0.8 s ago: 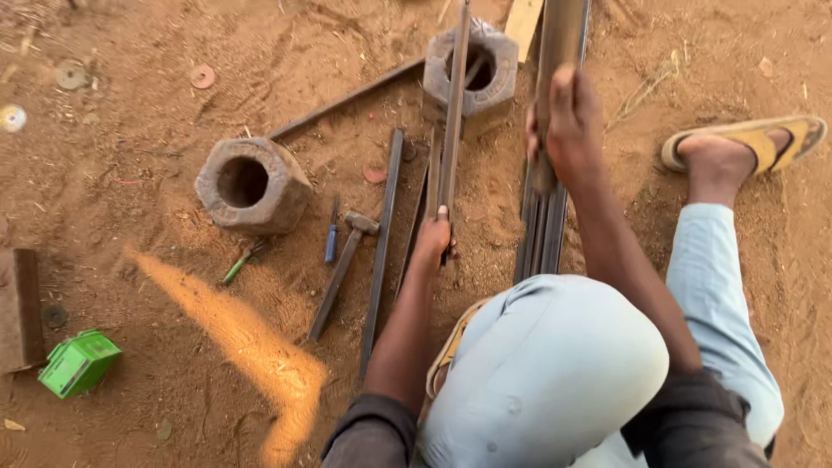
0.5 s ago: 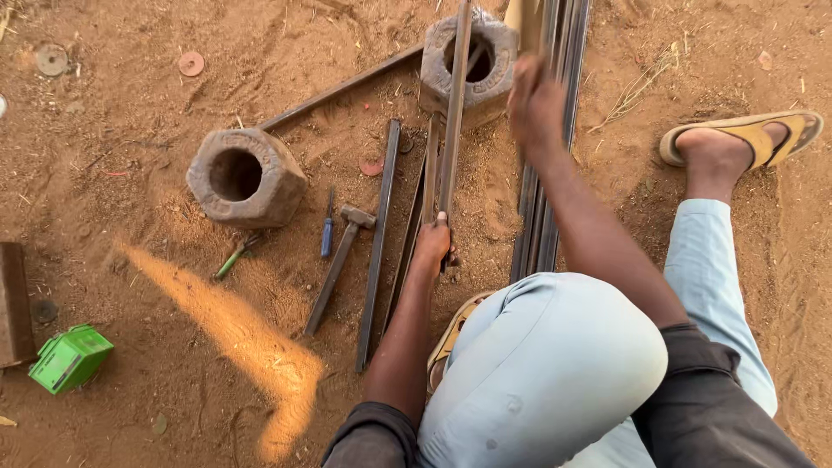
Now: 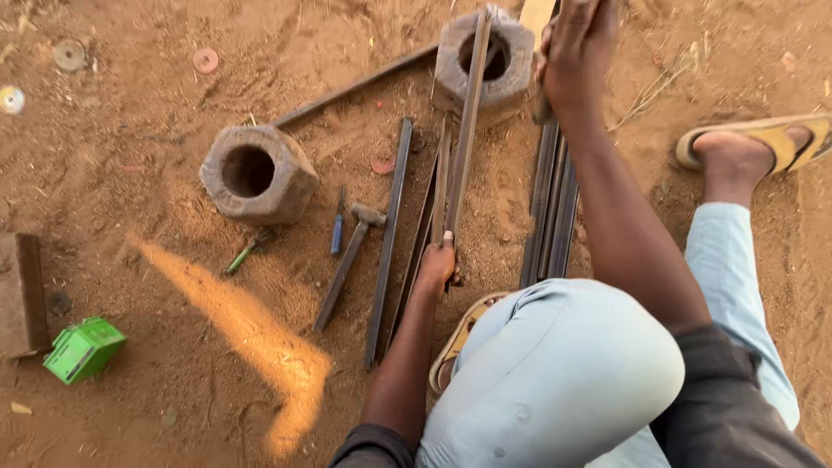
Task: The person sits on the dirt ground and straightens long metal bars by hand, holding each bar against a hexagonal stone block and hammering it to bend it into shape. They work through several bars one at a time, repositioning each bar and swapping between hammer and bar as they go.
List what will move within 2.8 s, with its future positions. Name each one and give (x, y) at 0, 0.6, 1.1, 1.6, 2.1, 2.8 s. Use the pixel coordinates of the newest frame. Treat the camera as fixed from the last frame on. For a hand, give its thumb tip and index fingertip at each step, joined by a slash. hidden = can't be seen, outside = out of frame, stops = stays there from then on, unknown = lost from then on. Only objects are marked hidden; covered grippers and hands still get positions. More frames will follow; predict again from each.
long rusty metal bar: (465, 139) (476, 93) (487, 26) (480, 16) (480, 63) (477, 132)
wooden-handled ball-peen hammer: (551, 39) (542, 138) (533, 185) (532, 188) (537, 191) (551, 275)
left hand: (448, 236)/(456, 256) (465, 167)/(472, 184) (492, 35)/(506, 45) (486, 6)/(495, 22) (475, 107)/(482, 114) (452, 48)/(451, 34)
right hand: (574, 9)/(561, 2) (536, 148)/(526, 175) (525, 192)/(532, 209) (525, 198)/(531, 216) (536, 206)/(533, 227) (553, 282)/(545, 295)

